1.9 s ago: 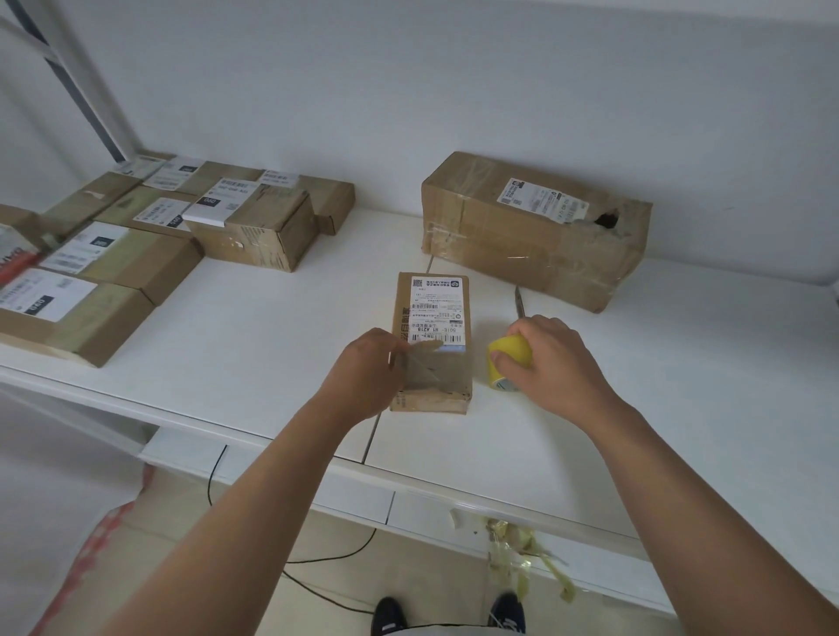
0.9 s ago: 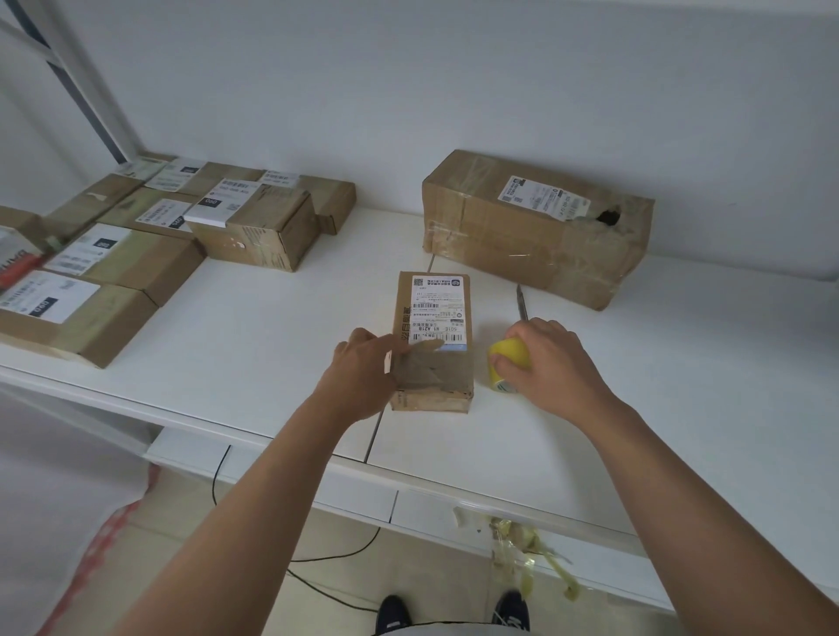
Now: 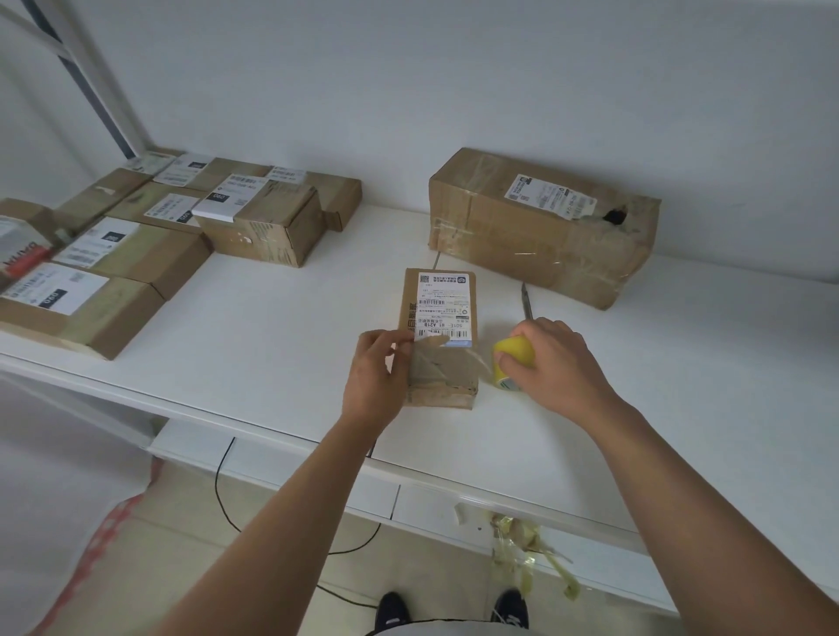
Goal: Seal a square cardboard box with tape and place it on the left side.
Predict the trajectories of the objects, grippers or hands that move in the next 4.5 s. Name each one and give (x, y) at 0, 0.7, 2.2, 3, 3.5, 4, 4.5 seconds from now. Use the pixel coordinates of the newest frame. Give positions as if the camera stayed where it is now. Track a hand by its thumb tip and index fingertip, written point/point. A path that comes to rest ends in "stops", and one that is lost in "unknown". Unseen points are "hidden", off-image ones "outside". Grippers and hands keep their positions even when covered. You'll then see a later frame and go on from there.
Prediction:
small cardboard box with white label and red sticker: (439, 338) (439, 339) (456, 337) (456, 337) (438, 328) (443, 335) (459, 334)
yellow tape roll: (514, 361) (514, 363) (531, 358) (539, 372) (505, 341) (501, 332) (542, 345)
left hand: (404, 345)/(413, 335) (432, 350)/(409, 336) (473, 341)/(453, 312) (500, 345)/(455, 310) (450, 320)/(430, 285) (441, 315)/(436, 297) (466, 297)/(444, 278)
right hand: (500, 354)/(514, 345) (500, 354)/(515, 345) (518, 351)/(530, 343) (547, 382)/(560, 331) (515, 342)/(525, 330) (473, 352)/(471, 336) (504, 363)/(486, 353)

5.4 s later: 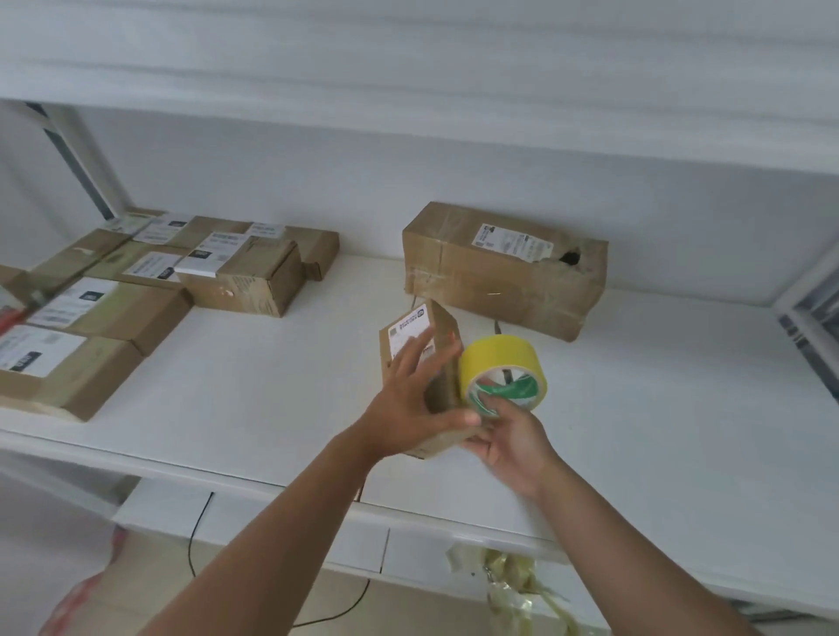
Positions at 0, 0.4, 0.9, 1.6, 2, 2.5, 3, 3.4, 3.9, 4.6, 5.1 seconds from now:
small cardboard box with white label and red sticker: (427, 378) (433, 383) (431, 382) (433, 382) (436, 382) (438, 382) (435, 383) (424, 383) (409, 381) (444, 394) (444, 391)
yellow tape roll: (502, 375) (453, 376) (489, 374) (486, 374) (510, 378) (509, 382) (509, 392) (493, 396) (466, 382) (465, 391) (476, 387)
left hand: (478, 416)/(461, 340) (462, 413)/(439, 354) (451, 419)/(432, 364) (451, 419)/(433, 365) (447, 405)/(434, 368) (423, 384)/(432, 371) (454, 338)/(441, 317) (451, 346)/(454, 336) (418, 342)/(435, 340) (422, 358)/(415, 331) (422, 393)/(430, 365)
right hand: (475, 398)/(462, 387) (453, 388)/(456, 380) (497, 382)/(495, 373) (485, 383)/(480, 400) (509, 387)/(507, 397) (508, 393)/(505, 405) (498, 406)/(497, 415) (474, 408)/(471, 423) (444, 399)/(447, 391) (472, 397)/(481, 404) (482, 392)/(487, 403)

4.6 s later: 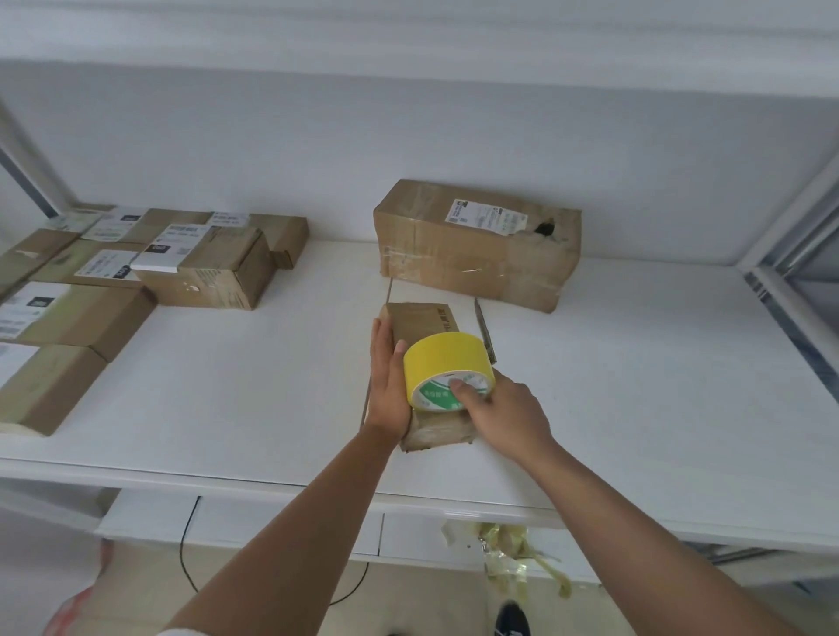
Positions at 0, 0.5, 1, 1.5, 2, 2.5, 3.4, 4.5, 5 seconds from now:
yellow tape roll: (448, 371) (459, 366) (432, 367) (447, 371) (472, 365) (477, 366) (497, 370) (508, 389) (504, 391)
left hand: (402, 341)/(393, 314) (405, 376)/(411, 348) (445, 415)/(409, 342) (429, 415)/(412, 371) (426, 409)/(400, 350) (395, 352)/(402, 348) (436, 341)/(409, 341) (472, 342)/(449, 315) (469, 348)/(433, 310)
right hand: (456, 377)/(465, 382) (465, 371)/(471, 381) (428, 378)/(452, 360) (464, 379)/(476, 346) (488, 376)/(489, 356) (469, 385)/(473, 386) (510, 378)/(511, 372) (507, 395)/(516, 404) (504, 397)/(521, 404)

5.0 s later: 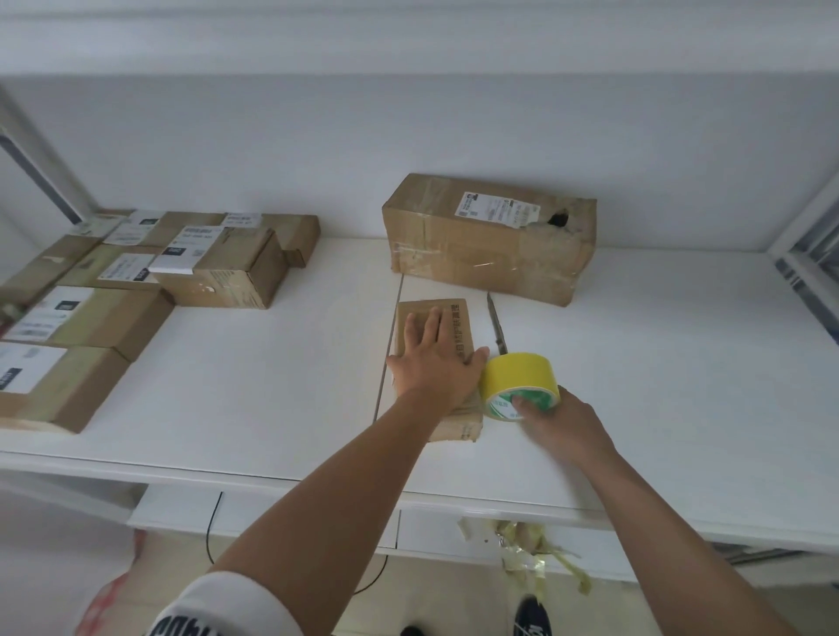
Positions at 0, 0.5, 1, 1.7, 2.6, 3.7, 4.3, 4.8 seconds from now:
small cardboard box with white label and red sticker: (438, 370) (431, 358) (429, 372) (417, 374) (427, 372) (425, 371) (392, 371) (419, 376)
yellow tape roll: (518, 387) (480, 349) (424, 361) (429, 362) (480, 356) (506, 377) (444, 368) (425, 367)
left hand: (481, 344)/(444, 306) (436, 322)/(414, 297) (399, 365)/(398, 359) (438, 402)/(414, 346) (413, 321)/(410, 322) (449, 330)/(433, 314) (380, 322)/(392, 313) (401, 420)/(393, 356)
right hand: (518, 394)/(535, 400) (458, 373)/(455, 374) (425, 369)/(447, 374) (427, 369)/(443, 378) (476, 378)/(470, 374) (491, 394)/(483, 402) (421, 388)/(424, 385) (442, 374)/(458, 361)

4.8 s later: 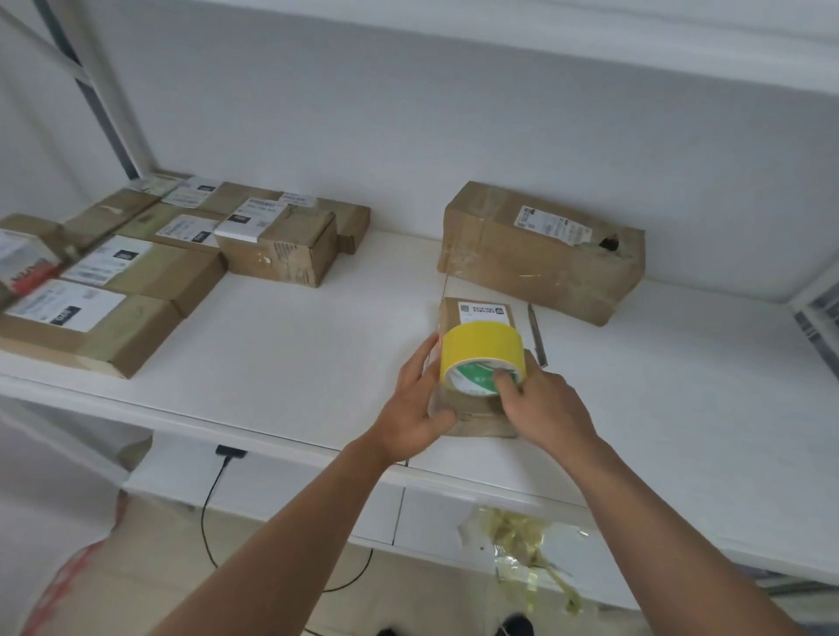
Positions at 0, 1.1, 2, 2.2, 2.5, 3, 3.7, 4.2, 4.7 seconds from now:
small cardboard box with white label and red sticker: (477, 367) (483, 373) (484, 374) (483, 374) (484, 374) (483, 374) (483, 374) (474, 365) (458, 374)
yellow tape roll: (482, 359) (529, 371) (545, 372) (543, 372) (557, 374) (561, 377) (564, 400) (546, 376) (479, 361)
left hand: (458, 405)/(450, 345) (464, 349)/(462, 354) (479, 337)/(468, 336) (476, 340)/(465, 332) (475, 346)/(463, 329) (504, 344)/(486, 340) (534, 358)/(497, 318) (509, 335)/(472, 306) (450, 339)/(436, 321)
right hand: (502, 367)/(512, 358) (521, 379)/(523, 386) (548, 385)/(548, 384) (544, 388)/(542, 398) (569, 380)/(565, 388) (568, 389)/(565, 401) (572, 414)/(569, 419) (537, 391)/(532, 392) (480, 366)/(480, 364)

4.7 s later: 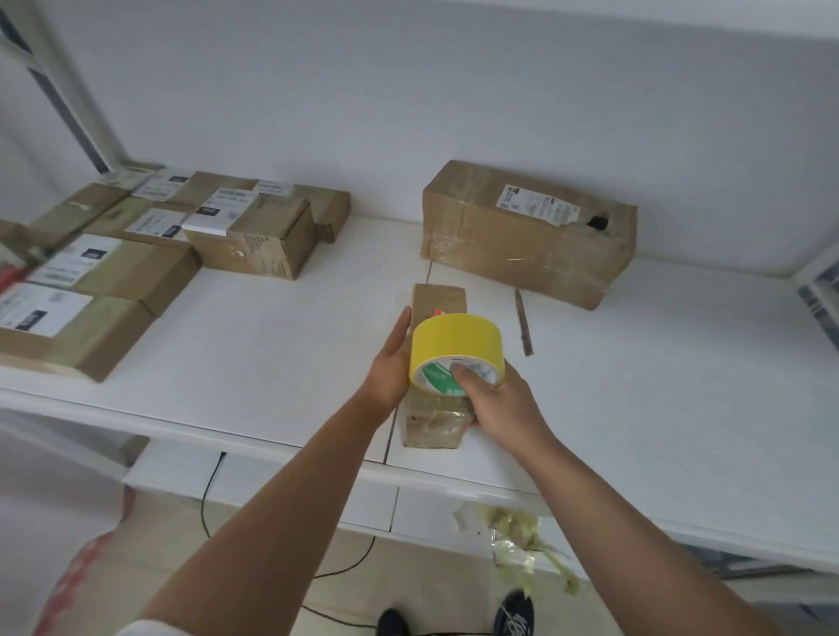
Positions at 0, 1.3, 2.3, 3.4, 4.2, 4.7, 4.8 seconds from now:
small cardboard box with white label and red sticker: (438, 367) (439, 367) (443, 352) (417, 359) (450, 355) stops
yellow tape roll: (456, 354) (527, 374) (522, 356) (568, 408) stops
thin metal utility knife: (523, 323) (523, 323) (523, 323) (523, 323) (531, 309) (535, 302) (537, 298)
left hand: (427, 331)/(415, 312) (456, 329)/(423, 306) (469, 330)/(452, 288) (445, 341)/(435, 295) (485, 343)/(476, 300) (489, 337)/(471, 293) (492, 337)/(475, 293)
right hand: (457, 360)/(458, 357) (526, 389)/(515, 399) (532, 365)/(528, 366) (596, 411)/(591, 380) (523, 314)/(520, 308) (526, 331)/(517, 327) (522, 314)/(522, 324)

